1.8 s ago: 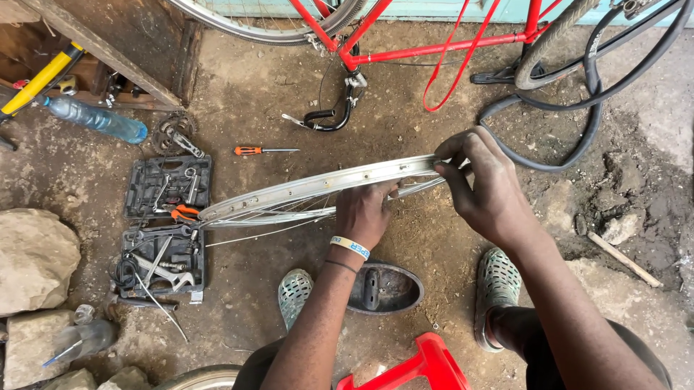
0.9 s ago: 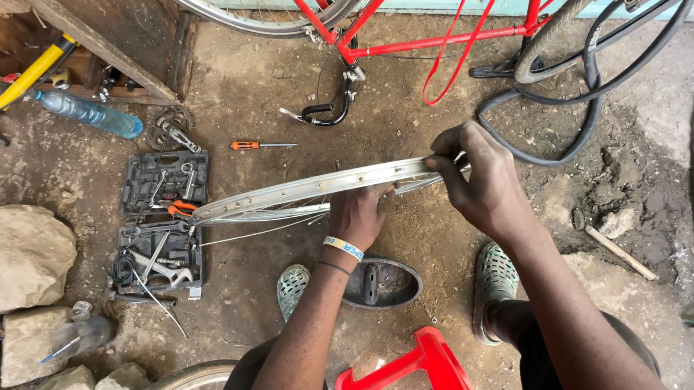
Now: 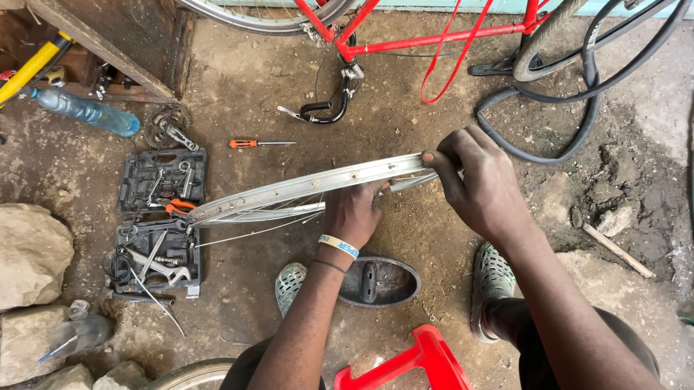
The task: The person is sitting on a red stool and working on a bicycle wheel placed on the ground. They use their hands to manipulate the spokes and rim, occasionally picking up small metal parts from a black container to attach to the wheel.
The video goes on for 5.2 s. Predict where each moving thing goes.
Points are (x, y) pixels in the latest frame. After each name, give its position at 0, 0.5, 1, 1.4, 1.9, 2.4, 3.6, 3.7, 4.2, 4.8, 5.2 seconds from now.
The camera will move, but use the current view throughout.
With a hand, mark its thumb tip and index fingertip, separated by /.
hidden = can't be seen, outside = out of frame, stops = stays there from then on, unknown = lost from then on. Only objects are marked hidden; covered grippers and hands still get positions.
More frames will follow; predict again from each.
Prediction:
silver spoked bicycle wheel without tire: (320, 187) (325, 184) (308, 181) (297, 181) (299, 185) (332, 156) (289, 195) (289, 193) (291, 209) stops
left hand: (378, 188)/(386, 184) (369, 185)/(381, 175) (355, 177)/(362, 170) (333, 165)/(343, 163) (348, 183)/(363, 172) (347, 175)/(351, 181) (369, 184)/(377, 178) (366, 189)/(379, 177) (377, 183)/(394, 177) (378, 180)/(393, 178) (387, 184)/(400, 179)
right hand: (425, 154)/(442, 156) (416, 200)/(418, 198) (400, 287)/(392, 267) (398, 156)/(425, 121) (396, 165)/(405, 144) (438, 145)/(446, 134) (394, 155)/(396, 148) (397, 151)/(397, 147) (392, 157)/(398, 158) (403, 164)/(403, 157) (398, 162)/(402, 157)

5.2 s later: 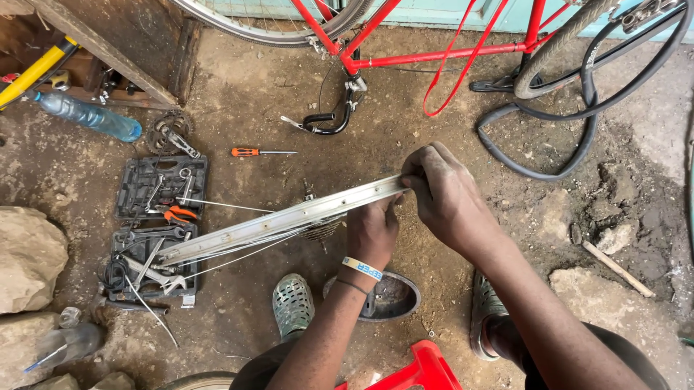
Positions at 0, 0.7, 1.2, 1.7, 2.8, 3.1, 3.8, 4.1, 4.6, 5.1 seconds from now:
left hand: (391, 199)/(405, 194) (391, 205)/(403, 195) (393, 210)/(405, 202) stops
right hand: (403, 178)/(408, 174) (414, 182)/(420, 182) (419, 185)/(420, 172) (419, 182)/(424, 181) (422, 187)/(422, 178) (419, 186)/(421, 179) (413, 183)/(416, 178) (412, 182)/(419, 176) (420, 188)/(420, 185) (422, 176)/(424, 169)

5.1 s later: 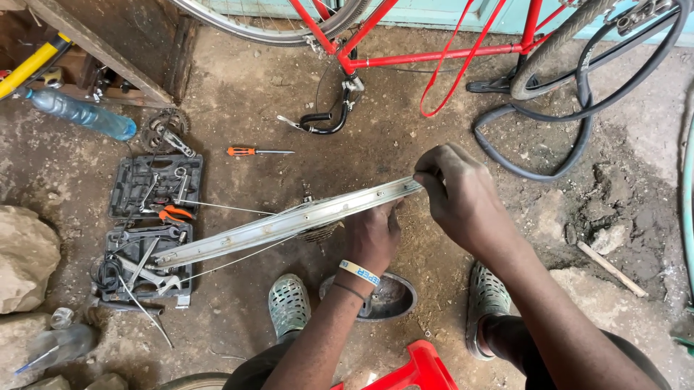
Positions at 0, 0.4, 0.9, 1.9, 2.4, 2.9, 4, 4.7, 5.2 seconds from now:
silver spoked bicycle wheel without tire: (293, 221) (283, 215) (273, 216) (335, 175) (330, 178) (322, 180) (301, 193) stops
left hand: (389, 211)/(400, 205) (360, 179)/(371, 177) (357, 179)/(364, 180) (332, 176)/(346, 191) (323, 170)/(328, 169) (402, 193)/(406, 163) (381, 182)/(392, 171) (380, 183)/(393, 175) (381, 187)/(397, 176)
right hand: (419, 176)/(421, 169) (386, 245)/(377, 242) (393, 267)/(393, 272) (436, 154)/(449, 148) (449, 153)/(428, 146) (434, 159)/(430, 155) (399, 170)/(412, 168) (407, 167)/(411, 163) (408, 174)/(410, 169)

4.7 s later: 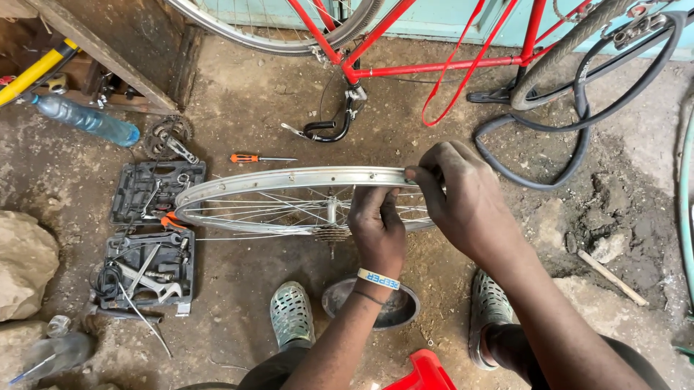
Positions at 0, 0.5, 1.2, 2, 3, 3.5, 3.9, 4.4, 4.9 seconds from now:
silver spoked bicycle wheel without tire: (308, 202) (313, 202) (311, 202) (310, 202) (312, 202) (308, 194) (293, 188) (299, 196) (310, 196)
left hand: (390, 189)/(403, 181) (391, 193)/(406, 182) (393, 193)/(406, 186) (394, 192)/(407, 185) (393, 196)/(408, 184) (370, 174)/(380, 169) (327, 162)/(334, 151) (344, 175)/(344, 160) (376, 181)/(387, 185)
right hand: (417, 173)/(421, 170) (418, 180)/(420, 176) (421, 178)/(420, 176) (419, 183)/(420, 174) (419, 181)/(421, 176) (406, 206)/(408, 206) (395, 305)/(397, 303) (395, 179)/(422, 170) (418, 179)/(418, 173)

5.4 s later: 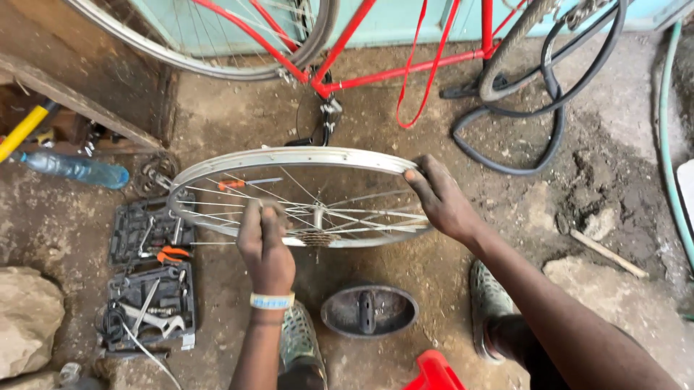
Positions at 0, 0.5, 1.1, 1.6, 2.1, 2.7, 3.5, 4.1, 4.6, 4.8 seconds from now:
silver spoked bicycle wheel without tire: (306, 198) (285, 214) (266, 222) (260, 249) (258, 240) (265, 241) (267, 240) (269, 242) stops
left hand: (267, 205)/(285, 217) (157, 247)/(134, 254) (357, 208)/(366, 197) (345, 199)/(362, 197) (346, 196)/(360, 193) (355, 206)/(369, 200) (363, 208)/(371, 200) (368, 210)/(376, 206) stops
right hand: (407, 172)/(410, 172) (383, 185)/(384, 179) (374, 184)/(372, 170) (352, 186)/(355, 182) (360, 185)/(363, 184) (374, 189)/(375, 183) (381, 193)/(378, 185) stops

